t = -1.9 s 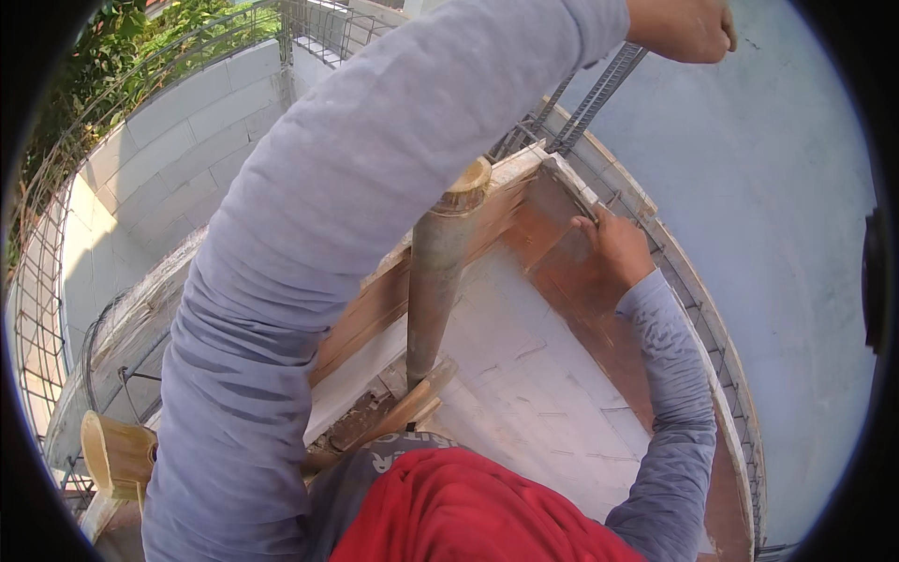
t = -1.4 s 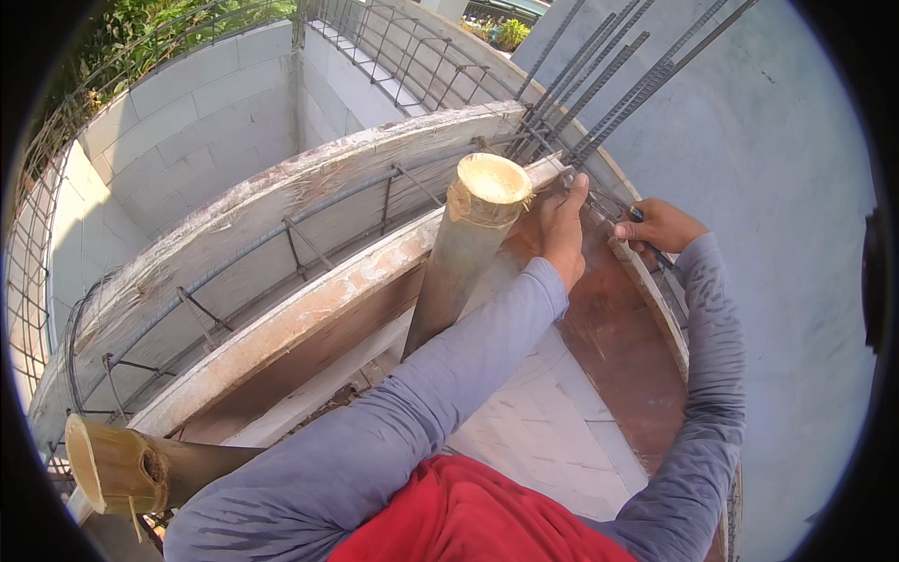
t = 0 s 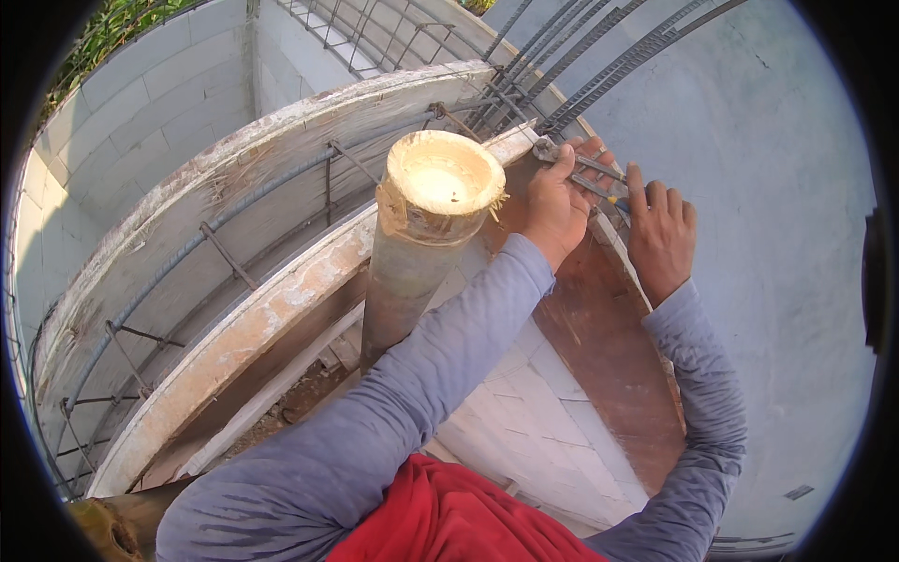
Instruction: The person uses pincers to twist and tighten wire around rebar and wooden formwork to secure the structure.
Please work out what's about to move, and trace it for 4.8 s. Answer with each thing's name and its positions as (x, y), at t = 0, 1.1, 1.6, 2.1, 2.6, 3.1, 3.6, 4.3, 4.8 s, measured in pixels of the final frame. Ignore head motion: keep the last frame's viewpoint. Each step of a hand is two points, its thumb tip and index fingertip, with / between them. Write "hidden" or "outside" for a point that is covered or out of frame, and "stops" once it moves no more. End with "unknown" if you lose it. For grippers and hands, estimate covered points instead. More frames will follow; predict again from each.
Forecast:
blue-handled steel pincers: (596, 180) (601, 180) (604, 181) (606, 199) (605, 202) (595, 195) (598, 196) (608, 207) (590, 316)
thin piece of tie wire: hidden hidden hidden hidden hidden hidden hidden (710, 242) (647, 295)
left hand: (565, 143)/(582, 138) (573, 123)/(588, 155) (571, 128)/(577, 160) (570, 122)/(579, 162) (568, 123)/(578, 158) (571, 127)/(572, 165) (570, 127)/(577, 164) (601, 144)/(607, 175) (586, 339)/(557, 330)
right hand: (638, 203)/(635, 170) (620, 208)/(639, 179) (624, 221)/(654, 190) (632, 218)/(633, 245) (633, 198)/(632, 242) (631, 209)/(637, 243) (632, 208)/(639, 236) (632, 236)/(629, 266) (591, 352)/(562, 348)

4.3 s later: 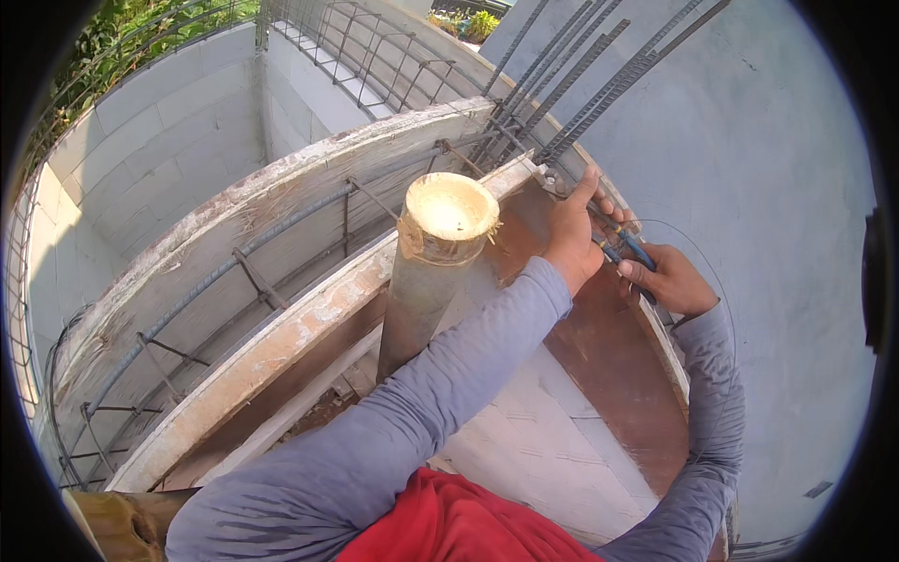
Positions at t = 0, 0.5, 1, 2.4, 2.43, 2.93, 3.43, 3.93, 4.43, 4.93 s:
blue-handled steel pincers: (601, 228) (592, 331) (692, 381) (694, 363) stops
thin piece of tie wire: (698, 250) (641, 306) (576, 358) (589, 351) (596, 357) (769, 382) (502, 3) hidden hidden hidden
left hand: (590, 169)/(598, 198) (587, 352)/(559, 345) (557, 303)/(526, 309) (571, 321)/(558, 314) (583, 338)/(571, 327) (789, 360)/(781, 338) outside (320, 163)/(318, 163) (287, 136)/(288, 137) (168, 5)/outside
right hand: (624, 253)/(624, 281) (593, 364)/(566, 363) (675, 406)/(680, 391) (627, 408)/(675, 379) (611, 398)/(669, 376) (696, 415)/(686, 384) (619, 346)/(613, 308) (445, 303)/(441, 277) (448, 293)/(457, 279) (580, 342)/(584, 335)

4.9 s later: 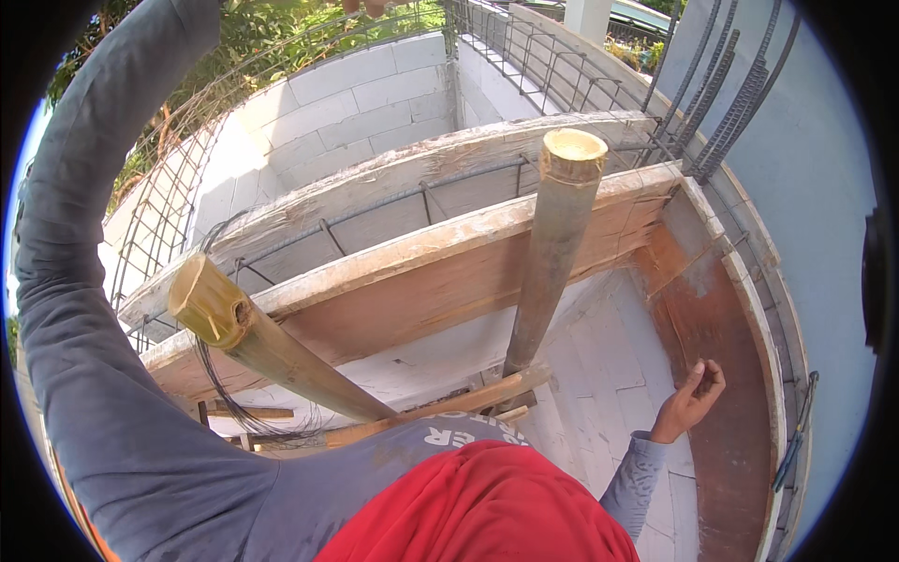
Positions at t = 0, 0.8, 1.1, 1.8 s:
left hand: (394, 5)/outside (353, 199)/(340, 165) (373, 208)/(344, 161) (348, 191)/(340, 170)
right hand: (701, 366)/(707, 361) (377, 240)/(411, 173) (376, 225)/(422, 162) (397, 242)/(446, 238)

